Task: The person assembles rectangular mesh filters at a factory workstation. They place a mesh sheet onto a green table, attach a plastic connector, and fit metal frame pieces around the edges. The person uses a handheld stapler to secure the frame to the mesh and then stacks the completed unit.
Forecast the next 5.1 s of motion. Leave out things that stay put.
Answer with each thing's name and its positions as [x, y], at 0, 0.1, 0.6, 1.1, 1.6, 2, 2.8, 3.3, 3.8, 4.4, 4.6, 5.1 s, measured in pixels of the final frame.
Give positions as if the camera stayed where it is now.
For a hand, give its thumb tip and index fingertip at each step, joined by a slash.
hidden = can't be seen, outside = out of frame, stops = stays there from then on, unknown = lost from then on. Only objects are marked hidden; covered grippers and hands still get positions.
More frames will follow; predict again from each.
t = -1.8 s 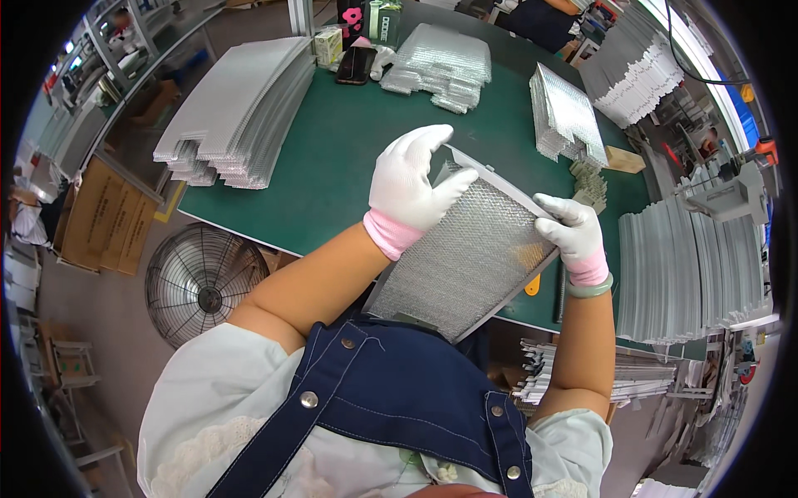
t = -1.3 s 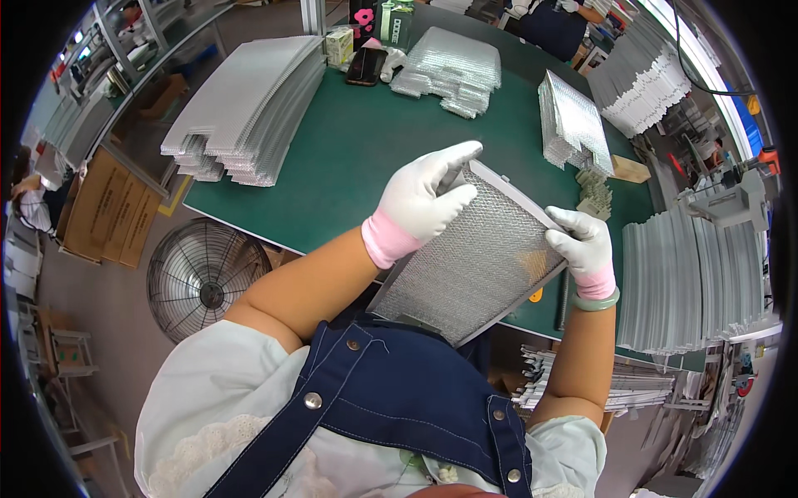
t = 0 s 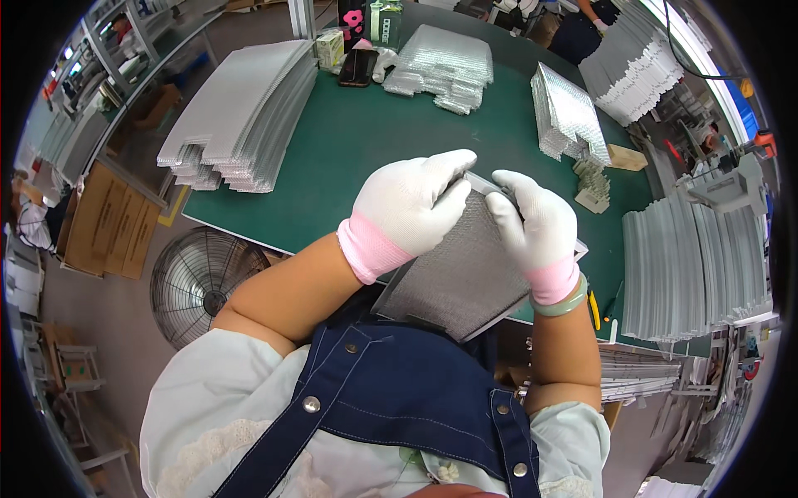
metal-framed mesh filter: [471, 264] [472, 265] [468, 264] [462, 265] [463, 262] [461, 260] [511, 256] [491, 180] [508, 179] stops
small mallet with yellow tip: [571, 287] [571, 287] [571, 287] [571, 287] [571, 287] [571, 287] [571, 287] [571, 287] [580, 252] [624, 284] [685, 284] [627, 285]
left hand: [458, 188]/[464, 157] [458, 190]/[462, 163] [460, 200]/[470, 162] [460, 210]/[468, 170] [460, 201]/[464, 165] [459, 201]/[460, 165] [474, 249]/[477, 189] [535, 299]/[543, 245] [544, 290]/[544, 252] [562, 286]/[547, 253] [562, 289]/[546, 253] [546, 298]/[541, 254]
right hand: [490, 195]/[500, 177] [490, 197]/[500, 178] [480, 199]/[491, 182] [476, 204]/[490, 182] [486, 207]/[508, 199] [496, 206]/[509, 201] [557, 239]/[576, 218] [515, 291]/[521, 261] [571, 256]/[576, 256] [633, 298]/[633, 272] [660, 298]/[669, 275] [634, 300]/[631, 274]

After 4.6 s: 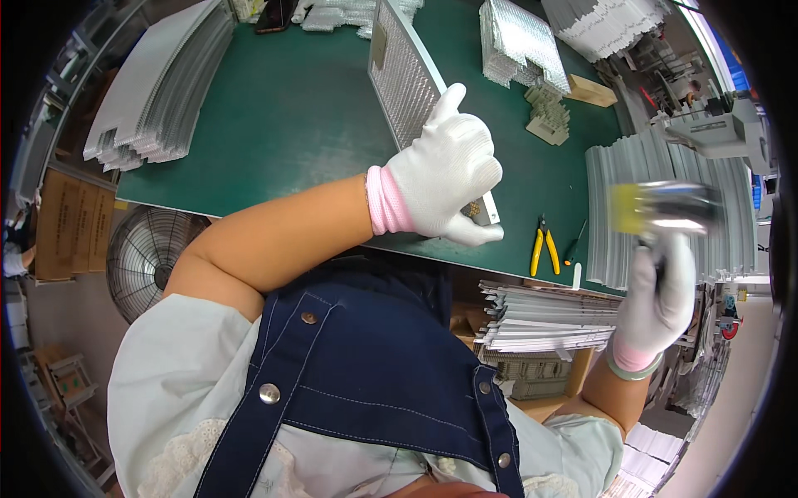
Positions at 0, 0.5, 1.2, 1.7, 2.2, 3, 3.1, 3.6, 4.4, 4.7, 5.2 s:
metal-framed mesh filter: [418, 103] [418, 103] [413, 95] [438, 100] [434, 101] [434, 97] [435, 97] [432, 99] [375, 129] [339, 185] [452, 191]
small mallet with yellow tip: [661, 237] [576, 229] [539, 234] stops
orange power fastening tool with grey feeder: [726, 131] [726, 131] [726, 131] [671, 109] [694, 167] [673, 104] [673, 111] [673, 111] [691, 144] [698, 158] [661, 193]
left hand: [494, 230]/[470, 186] [476, 241]/[464, 187] [473, 229]/[449, 195] [500, 225]/[487, 192] [515, 224]/[494, 196] [531, 211]/[522, 186] [528, 207]/[539, 183] [527, 207]/[533, 181] [439, 238]/[444, 211] [356, 107]/[339, 86] [432, 99]/[433, 63]
right hand: [626, 249]/[638, 221] [591, 249]/[582, 214] [714, 153]/[701, 135] unknown

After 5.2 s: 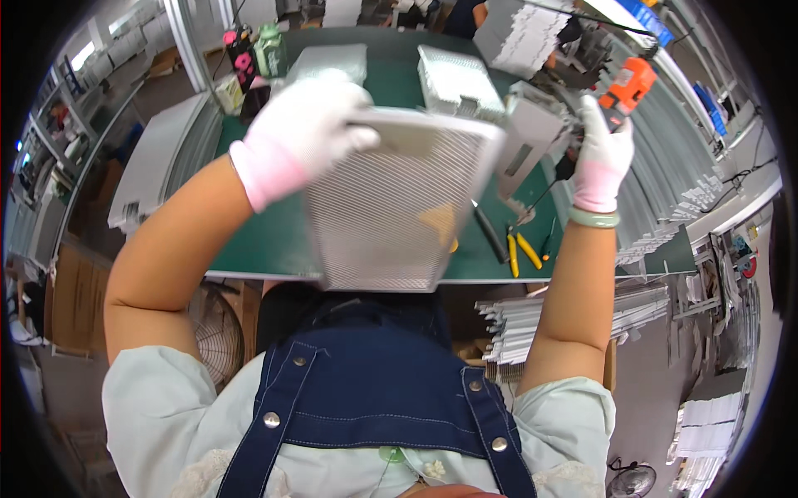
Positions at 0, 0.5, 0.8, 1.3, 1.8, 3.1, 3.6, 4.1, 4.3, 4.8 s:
metal-framed mesh filter: [393, 205] [439, 324] [448, 323] [463, 282] [464, 280] [469, 271] [583, 132] [708, 142] [699, 123] [666, 64]
orange power fastening tool with grey feeder: [555, 137] [486, 154] [489, 157] [577, 128] [578, 138] [538, 82] [590, 84] [637, 92] stops
left hand: [359, 143]/[354, 119] [398, 323]/[397, 314] [414, 321]/[412, 314] [457, 255]/[440, 243] [455, 253]/[455, 234] [409, 248]/[420, 236] [472, 328]/[523, 267] [338, 220]/[344, 162] [269, 193]/[270, 145] [198, 191]/[198, 152]
right hand: [587, 96]/[597, 103] [544, 88]/[548, 88] [548, 97]/[548, 93] [659, 65]/[654, 47] [632, 85]/[621, 68] [609, 25]/[607, 30] [648, 278]/[657, 258] [741, 148]/[751, 167] [699, 104]/[712, 109] [683, 99]/[697, 104]

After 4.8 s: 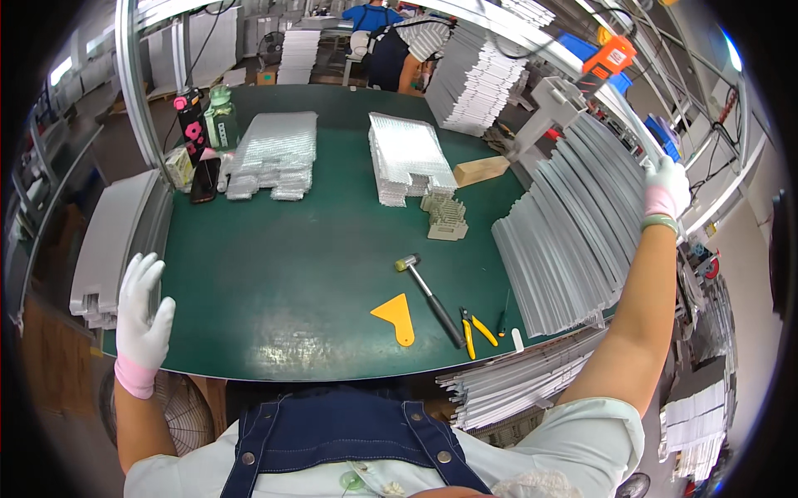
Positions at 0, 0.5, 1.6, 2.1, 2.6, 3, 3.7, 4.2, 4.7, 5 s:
fine notched mesh sheet: hidden [117, 238] [300, 286] stops
coarse see-through mesh sheet: hidden hidden [255, 157] [271, 143] [268, 116] [275, 140] [291, 113] [296, 141] [283, 103] [297, 55]
left hand: [162, 307]/[157, 267] [75, 281]/[62, 272] [272, 355]/[245, 350] [255, 174]/[240, 164] [237, 139]/[233, 145] [249, 133]/[243, 139] [280, 170]/[275, 158] [276, 176]/[279, 160] stops

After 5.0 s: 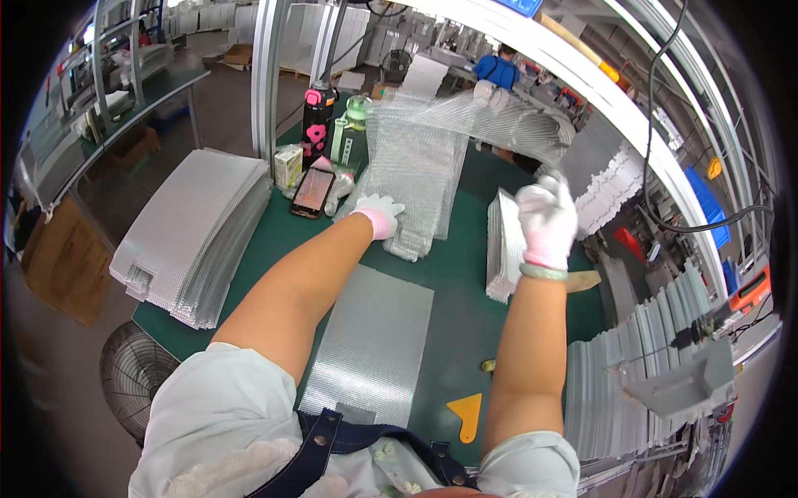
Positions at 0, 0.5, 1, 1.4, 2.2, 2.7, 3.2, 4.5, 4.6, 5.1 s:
coarse see-through mesh sheet: [493, 124] [465, 170] [469, 188] [466, 245] [474, 171] [491, 186] [429, 243] [522, 343] [511, 324] [428, 355]
left hand: [390, 221]/[399, 208] [409, 211]/[406, 187] [418, 213]/[413, 193] [422, 214]/[418, 197] [428, 194]/[419, 167] [425, 196]/[421, 169] [426, 198]/[422, 170] [437, 199]/[432, 173] [460, 212]/[449, 201] [383, 318]/[381, 260]
right hand: [550, 176]/[543, 177] [496, 222]/[483, 226] [508, 239]/[502, 242] [571, 325]/[561, 327] [473, 235]/[464, 225] [482, 227]/[463, 234] [488, 246]/[481, 249] [578, 369]/[579, 368] [561, 373]/[564, 371] [466, 400]/[467, 396]

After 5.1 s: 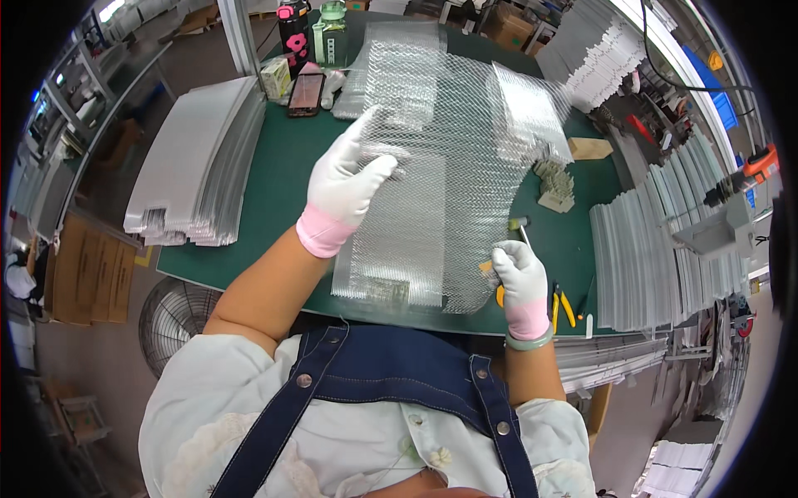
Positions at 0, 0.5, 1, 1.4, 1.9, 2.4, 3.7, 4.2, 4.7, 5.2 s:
coarse see-through mesh sheet: [443, 181] [417, 206] [400, 219] [396, 226] stops
left hand: [392, 160]/[379, 110] [353, 165]/[343, 121] [363, 166]/[343, 124] [371, 184]/[351, 156] [374, 187]/[353, 164] [376, 188]/[351, 161] [373, 196]/[370, 168] [415, 208]/[409, 178] stops
right hand: [495, 250]/[495, 247] [480, 267]/[481, 263] [455, 253]/[461, 258] [436, 254]/[452, 259] [436, 255]/[451, 260] [439, 256]/[451, 259] [408, 220]/[440, 190] [450, 175]/[454, 166] [431, 153]/[435, 152] [430, 149]/[439, 161]

